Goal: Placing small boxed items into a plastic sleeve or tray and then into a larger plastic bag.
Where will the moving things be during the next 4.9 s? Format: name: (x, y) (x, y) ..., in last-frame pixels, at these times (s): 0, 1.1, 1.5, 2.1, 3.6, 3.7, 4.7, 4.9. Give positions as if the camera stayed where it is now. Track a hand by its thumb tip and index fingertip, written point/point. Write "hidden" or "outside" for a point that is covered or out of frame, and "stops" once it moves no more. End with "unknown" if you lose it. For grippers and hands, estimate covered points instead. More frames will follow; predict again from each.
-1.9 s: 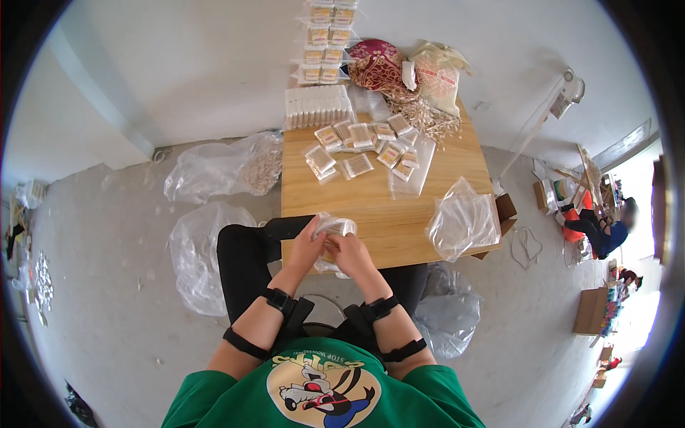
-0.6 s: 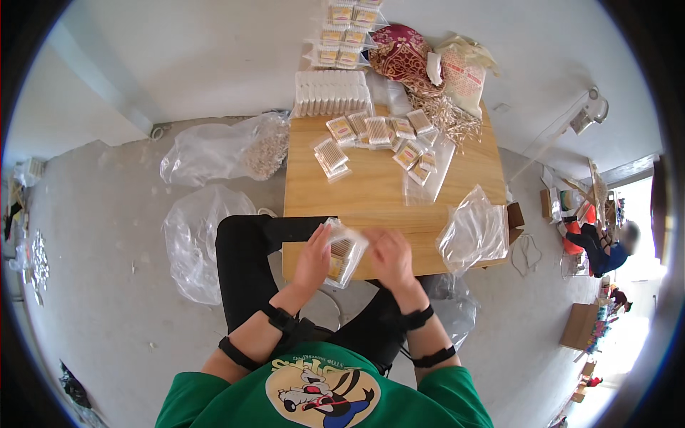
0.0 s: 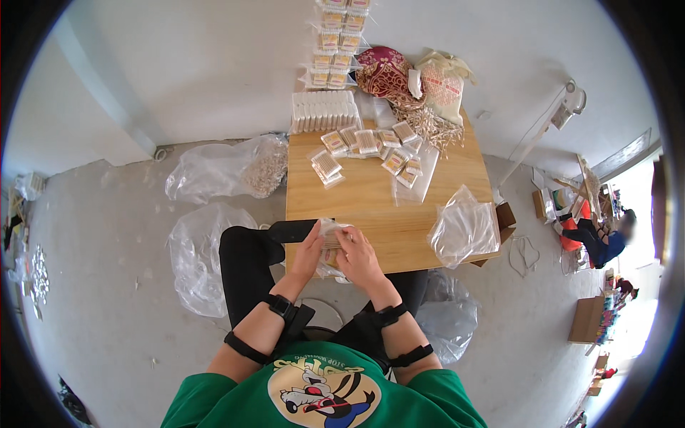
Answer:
clear plastic packing bag: (333, 251) (339, 247) (339, 248) (335, 244) (347, 253) (348, 253) (345, 248) (333, 249)
left hand: (320, 238)/(318, 223) (330, 252)/(342, 239) (330, 251)/(334, 239) (339, 263)/(346, 242) (319, 229)/(325, 220) (322, 228)/(328, 220) (334, 242)/(316, 217) (352, 270)/(343, 245)
right hand: (340, 249)/(336, 231) (357, 231)/(359, 233) (352, 248)/(365, 244) (347, 264)/(356, 254) (334, 254)/(330, 244) (333, 254)/(330, 245) (328, 265)/(315, 236) (344, 268)/(331, 240)

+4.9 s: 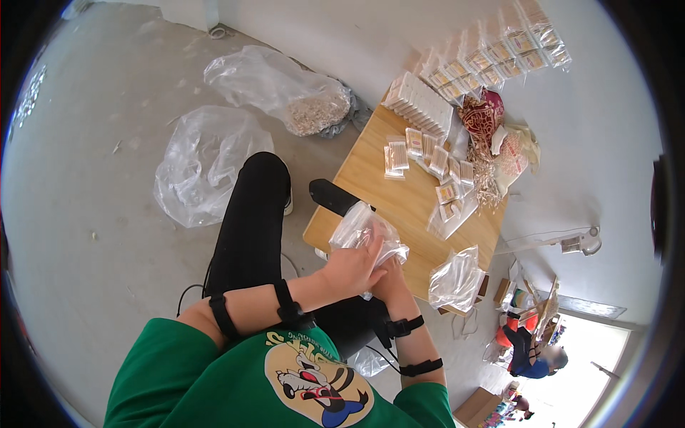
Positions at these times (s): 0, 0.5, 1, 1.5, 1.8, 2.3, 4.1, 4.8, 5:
clear plastic packing bag: (365, 239) (360, 236) (367, 248) (362, 248) (369, 251) (369, 251) (371, 243) (381, 246) (380, 247)
cotton swab pack: (390, 166) (390, 166) (390, 166) (390, 166) (390, 166) (390, 166) (390, 166) (426, 186) (439, 240)
left hand: (375, 271)/(377, 242) (383, 264)/(396, 242) (349, 223)/(347, 202) (352, 229)/(351, 203) (352, 236)/(356, 207) (359, 235)/(361, 204) (363, 244)/(369, 219) (364, 245)/(370, 216) (367, 240)/(374, 213)
right hand: (360, 259)/(367, 229) (352, 246)/(354, 221) (391, 255)/(396, 245) (373, 249)/(375, 246) (394, 240)/(397, 241) (416, 203)/(415, 206) (377, 243)/(377, 241) (414, 190)/(423, 191) (428, 242)/(436, 230)

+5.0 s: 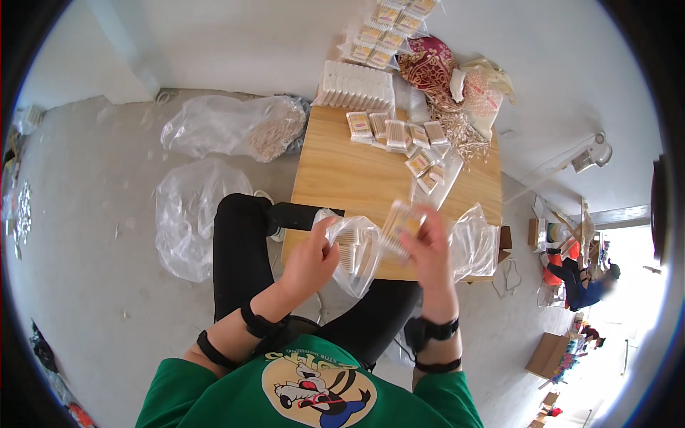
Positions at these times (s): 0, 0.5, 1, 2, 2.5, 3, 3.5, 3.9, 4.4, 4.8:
cotton swab pack: (400, 227) (359, 242) hidden hidden hidden hidden hidden hidden hidden hidden
cotton swab pack: (437, 173) (437, 173) (437, 173) (437, 173) (439, 195) (391, 219) (333, 245) hidden hidden hidden
cotton swab pack: (427, 183) (427, 183) (427, 183) (427, 183) (427, 183) (427, 183) (427, 183) (427, 183) (426, 200) (406, 234)
left hand: (335, 248)/(332, 220) (348, 252)/(353, 228) (356, 260)/(364, 237) (332, 258)/(336, 233) (331, 259)/(327, 220) (331, 250)/(329, 217) (320, 252)/(317, 220) (318, 258)/(318, 228) (319, 256)/(321, 228) (322, 248)/(321, 221)
right hand: (398, 230)/(406, 212) (355, 243)/(354, 233) (354, 253)/(353, 251) (442, 179)/(453, 180) (437, 199)/(445, 189) (337, 249)/(335, 244) (351, 249)/(348, 244) (424, 186)/(442, 174) (416, 202)/(435, 196) (402, 232)/(409, 213)

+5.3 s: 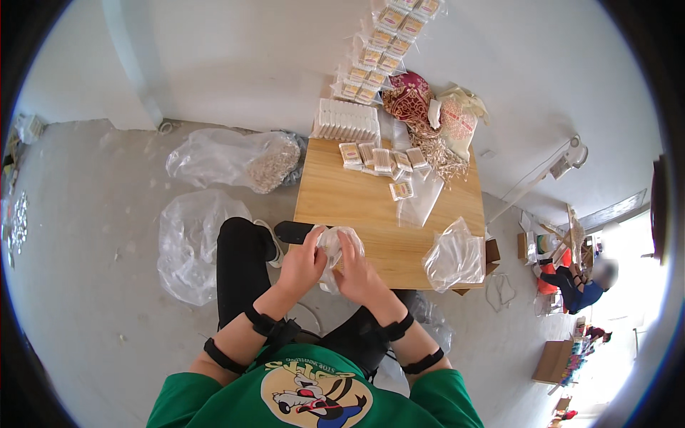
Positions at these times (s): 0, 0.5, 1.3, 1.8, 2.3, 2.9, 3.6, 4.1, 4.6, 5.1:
cotton swab pack: (401, 160) (401, 160) (401, 160) (401, 160) (401, 160) (352, 256) (330, 257) hidden hidden hidden
cotton swab pack: (401, 189) (401, 189) (401, 189) (401, 189) (401, 189) (401, 189) (401, 189) (394, 191) (377, 232) (339, 251)
left hand: (322, 250)/(322, 228) (320, 250)/(319, 227) (322, 256)/(326, 235) (317, 264)/(322, 242) (324, 267)/(320, 237) (322, 255)/(319, 231) (318, 253)/(317, 232) (319, 262)/(314, 236) (319, 254)/(319, 231) (325, 251)/(327, 230)
right hand: (339, 265)/(340, 233) (337, 265)/(337, 242) (326, 260)/(325, 250) (327, 265)/(327, 263) (398, 168)/(412, 168) (364, 251)/(364, 239) (336, 256)/(334, 250) (397, 193)/(417, 197) (384, 240)/(385, 230) (339, 258)/(339, 252)

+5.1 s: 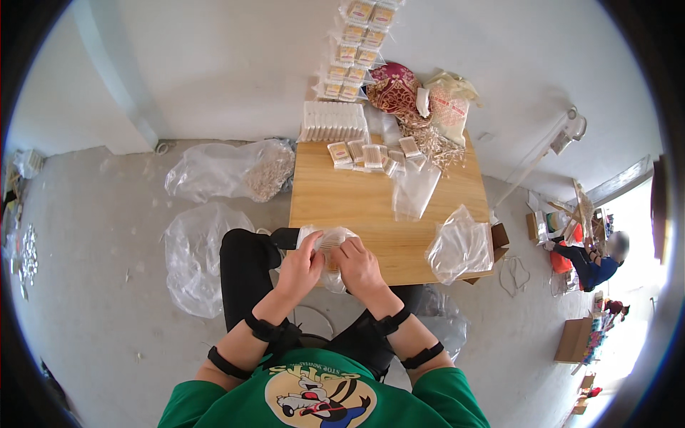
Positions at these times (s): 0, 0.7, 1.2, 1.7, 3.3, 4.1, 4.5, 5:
cotton swab pack: (372, 156) (372, 156) (374, 158) (354, 245) hidden hidden hidden hidden
cotton swab pack: (339, 153) (339, 153) (339, 153) (339, 153) (339, 153) (348, 238) (332, 261) hidden
left hand: (320, 255)/(320, 234) (313, 259)/(313, 237) (320, 265)/(312, 237) (314, 259)/(307, 232) (320, 267)/(313, 240) (318, 266)/(306, 235) (313, 255)/(309, 228) (308, 252)/(308, 228)
right hand: (335, 261)/(335, 254) (324, 261)/(327, 260) (371, 163)/(386, 152) (363, 243)/(357, 230) (341, 215)/(339, 212) (350, 228)/(353, 216) (338, 244)/(347, 240) (318, 254)/(320, 248)

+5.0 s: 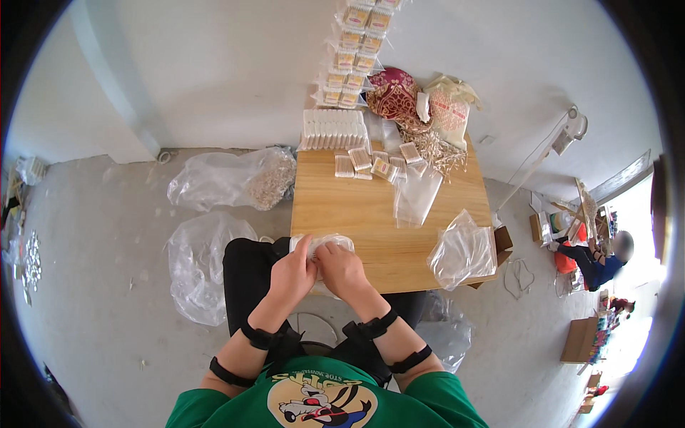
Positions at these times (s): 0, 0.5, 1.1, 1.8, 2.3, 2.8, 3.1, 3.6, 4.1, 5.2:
clear plastic packing bag: (323, 257) (322, 264) (324, 267) (321, 262) (320, 266) (319, 268) (320, 263) (319, 260) (312, 254) (311, 265)
cotton swab pack: (360, 158) (360, 158) (359, 166) (320, 258) hidden hidden hidden hidden hidden hidden
cotton swab pack: (344, 166) (344, 166) (344, 166) (344, 166) (344, 166) (342, 170) (347, 193) (319, 261) hidden hidden
cotton swab pack: (383, 169) (383, 169) (383, 169) (383, 169) (383, 169) (383, 169) (383, 169) (383, 169) (383, 169) (376, 184)
right hand: (320, 263)/(321, 256) (343, 245)/(336, 239) (363, 175)/(372, 163) (321, 271)/(318, 262) (338, 244)/(337, 243) (338, 180)/(353, 173) (354, 210)/(356, 204) (339, 266)/(324, 249) (315, 258)/(312, 251) (374, 181)/(377, 168)

